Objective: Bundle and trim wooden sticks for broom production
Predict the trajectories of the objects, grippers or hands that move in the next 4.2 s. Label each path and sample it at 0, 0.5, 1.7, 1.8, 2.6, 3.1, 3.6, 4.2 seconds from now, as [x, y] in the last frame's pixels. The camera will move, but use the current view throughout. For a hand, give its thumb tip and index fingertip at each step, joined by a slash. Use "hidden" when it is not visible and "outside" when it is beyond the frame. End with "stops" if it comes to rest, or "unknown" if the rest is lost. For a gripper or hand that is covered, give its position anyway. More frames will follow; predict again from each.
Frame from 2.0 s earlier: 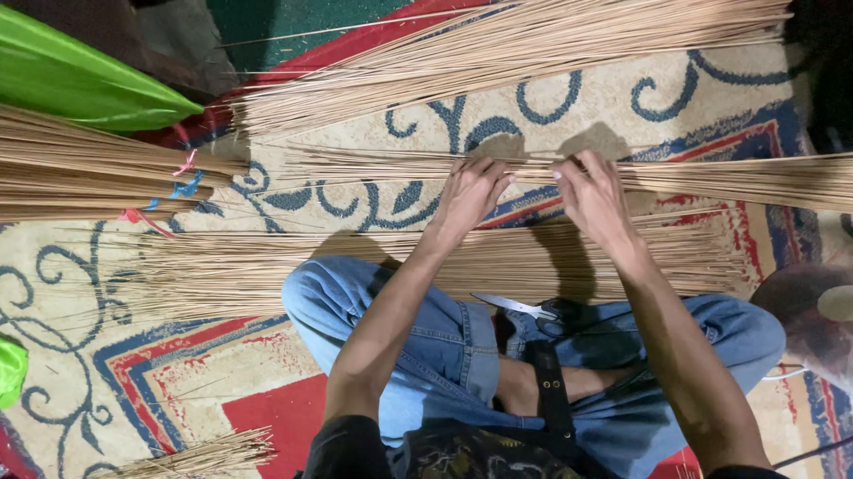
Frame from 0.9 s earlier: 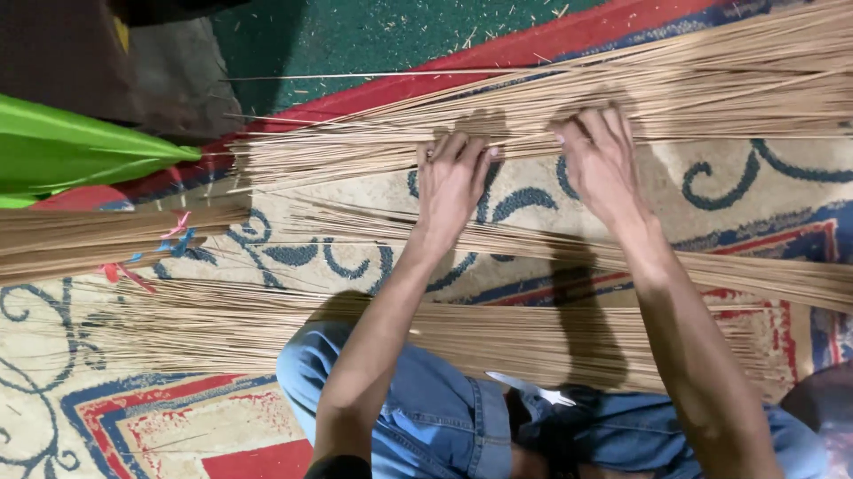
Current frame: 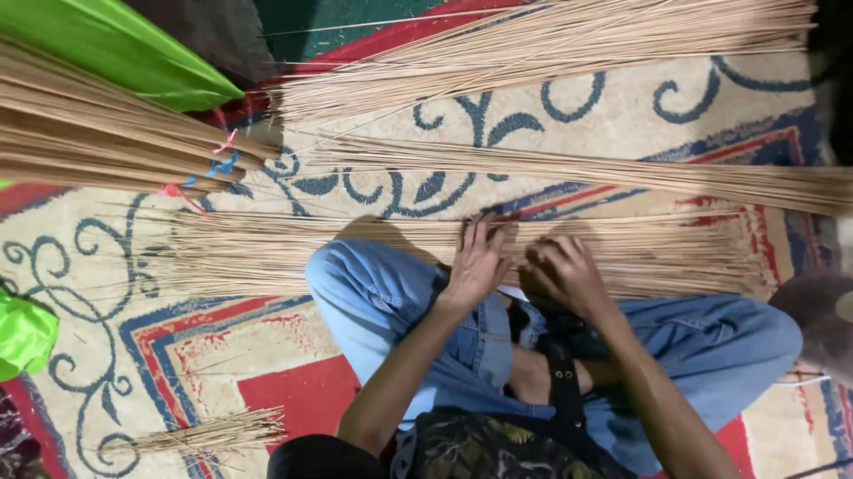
single thin wooden stick: hidden [528, 279] [540, 234] [539, 238] [554, 175] hidden hidden hidden
left hand: [513, 261]/[507, 231] [518, 291]/[514, 255] [512, 238]/[500, 232] [531, 242]/[519, 236] [506, 178]/[496, 178] [488, 162]/[480, 161] [467, 159]/[455, 158] [509, 291]/[510, 261]
right hand: [531, 267]/[529, 251] [533, 280]/[534, 279] [574, 246]/[579, 241] [552, 245]/[553, 242] [596, 180]/[596, 181] [579, 174]/[581, 169] [578, 174]/[576, 168] [531, 292]/[529, 275]

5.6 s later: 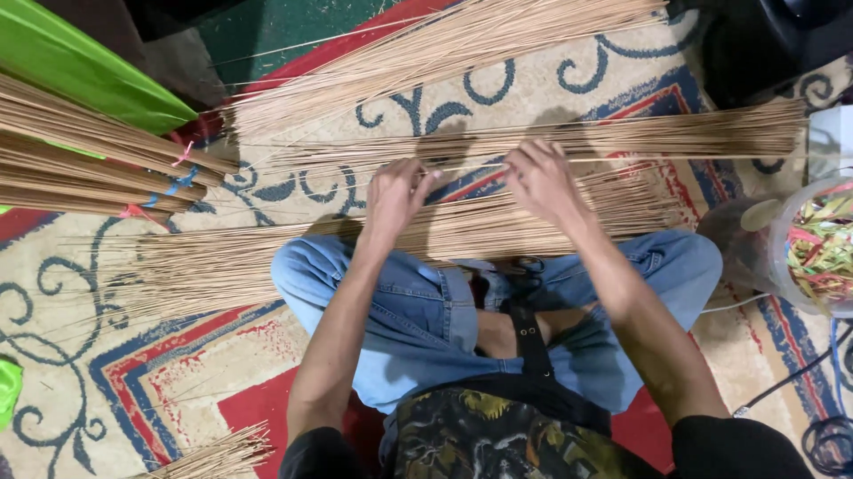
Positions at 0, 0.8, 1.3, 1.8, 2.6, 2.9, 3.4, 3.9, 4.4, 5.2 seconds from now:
slim bundle of wooden sticks: [546, 141] [546, 141] [546, 141] [546, 141] [546, 141] [546, 141] [546, 141] [537, 154] [520, 170] [418, 261]
single thin wooden stick: [477, 166] [464, 148] hidden hidden hidden hidden hidden hidden hidden hidden
left hand: [438, 180]/[426, 180] [422, 154]/[415, 154] [422, 168]/[412, 146] [468, 250]/[460, 214] [468, 256]/[461, 218] [465, 242]/[460, 237] [459, 227]/[453, 208] [476, 181]/[481, 142] [479, 170]/[476, 163] [416, 283]/[404, 277]
right hand: [507, 171]/[509, 172] [511, 154]/[497, 150] [499, 154]/[490, 139] [487, 255]/[478, 237] [485, 249]/[487, 246] [486, 242]/[489, 239] [510, 228]/[508, 201] [540, 177]/[534, 143] [538, 164]/[536, 148] [512, 248]/[519, 237]

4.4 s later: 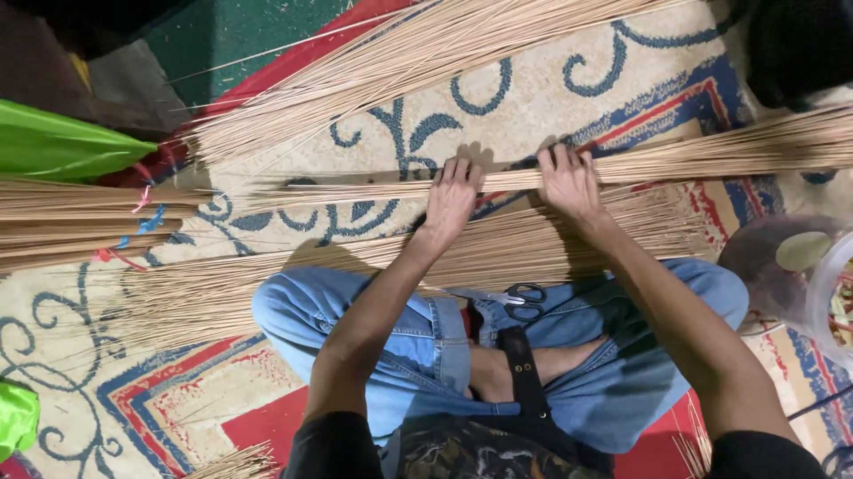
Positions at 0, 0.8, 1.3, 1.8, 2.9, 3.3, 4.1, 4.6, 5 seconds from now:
slim bundle of wooden sticks: [526, 180] [412, 285] [385, 331] [343, 370] [359, 375] [382, 346] [440, 239] [460, 194] [466, 189]
left hand: [478, 183]/[476, 176] [409, 322]/[396, 312] [449, 351]/[437, 339] [472, 379]/[474, 356] [514, 380]/[518, 361] [496, 363]/[496, 344] [408, 257]/[405, 242] [441, 205]/[438, 194] [453, 203]/[451, 176]
right hand: [547, 173]/[544, 154] [515, 280]/[523, 266] [518, 334]/[533, 323] [669, 415]/[603, 311] [579, 436]/[598, 366] [614, 368]/[618, 364] [602, 250]/[615, 224] [532, 187]/[537, 170] [543, 191]/[548, 163]

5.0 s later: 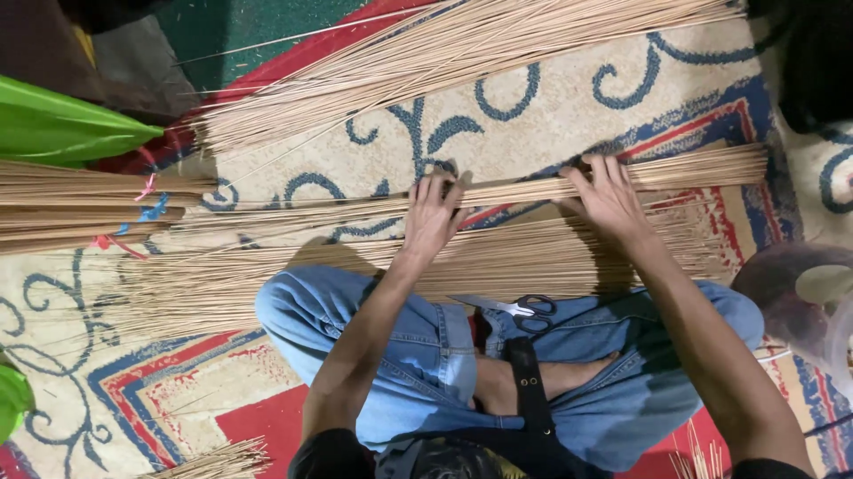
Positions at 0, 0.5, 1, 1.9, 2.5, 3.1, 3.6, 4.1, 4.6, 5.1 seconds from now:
thick bundle of wooden sticks: [460, 47] [460, 47] [460, 47] [402, 47] [407, 47] [409, 44] [449, 53] [466, 47] [469, 37] outside
left hand: [467, 210]/[467, 182] [442, 214]/[438, 181] [396, 166]/[379, 123] [363, 80]/[350, 43] [325, 82]/[346, 45] [329, 54]/[337, 57] [377, 98]/[373, 77] [397, 95]/[392, 84] [372, 96]/[368, 83] [380, 32]/[388, 31]
right hand: [559, 203]/[566, 175] [562, 203]/[568, 163] [488, 168]/[478, 111] [453, 47]/[450, 20] [459, 55]/[447, 15] [467, 38]/[463, 16] [486, 68]/[476, 44] [484, 61]/[487, 11] [524, 33]/outside outside

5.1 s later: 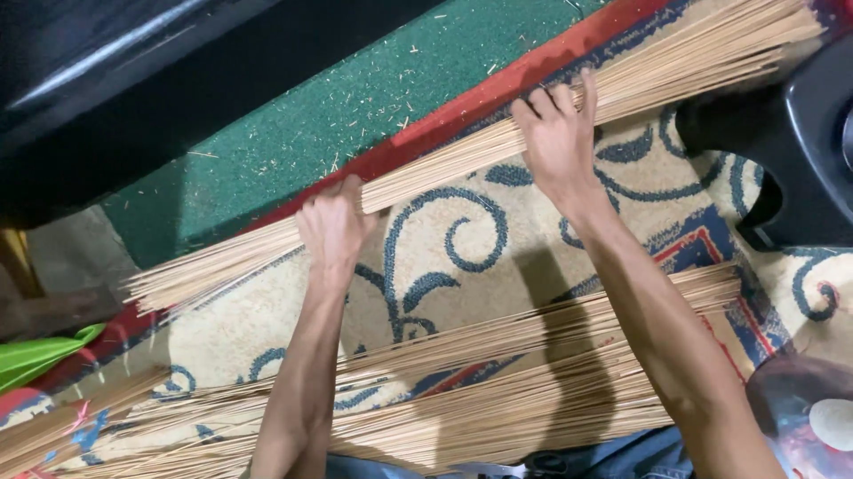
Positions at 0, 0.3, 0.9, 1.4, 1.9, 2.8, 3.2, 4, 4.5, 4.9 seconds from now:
thick bundle of wooden sticks: [467, 154] [470, 167] [453, 167] [465, 148] stops
black stand with metal pole: [820, 146] [820, 146] [820, 146] [820, 146] [820, 146] [790, 147] [788, 147] [791, 156] [791, 171] [812, 177]
left hand: [345, 207]/[353, 207] [371, 199]/[371, 190] [397, 212]/[357, 179] [462, 240]/[415, 178] [715, 233]/[709, 185] [784, 132]/[731, 95] [765, 130]/[728, 91] [781, 142]/[737, 103] [787, 161]/[749, 120] [805, 168]/[765, 128]
right hand: [540, 130]/[523, 120] [538, 147]/[521, 128] [531, 169]/[494, 132] [528, 184]/[531, 159] [807, 274]/outside outside outside outside outside outside

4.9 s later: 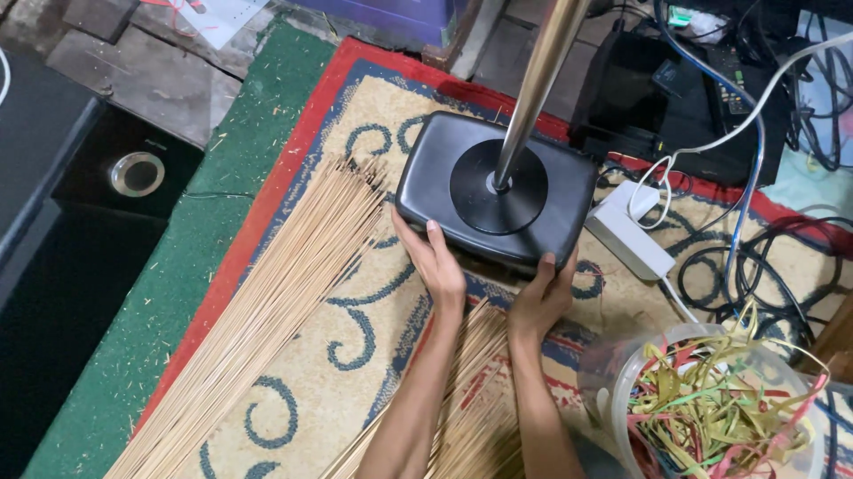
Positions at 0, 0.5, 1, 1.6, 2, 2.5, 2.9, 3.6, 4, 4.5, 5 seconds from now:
black stand with metal pole: [496, 190] [505, 190] [515, 188] [523, 185] [522, 179] [526, 169] [524, 170] [526, 168] [525, 177] stops
left hand: [429, 223]/[392, 208] [437, 220]/[399, 205] [449, 219]/[410, 203] [457, 217]/[419, 199] [456, 208]/[417, 190] [458, 198]/[419, 180] [471, 209]/[431, 195] [449, 231]/[418, 210] [429, 278]/[401, 251] [423, 295]/[394, 264] [379, 322]/[341, 299]
right hand: [555, 255]/[579, 238] [564, 249]/[585, 236] [572, 248]/[595, 234] [580, 248]/[602, 237] [580, 241]/[604, 226] [581, 233]/[604, 220] [580, 245]/[612, 240] [576, 258]/[598, 242] [541, 304]/[573, 290] [535, 318]/[577, 304] [480, 323]/[515, 299]

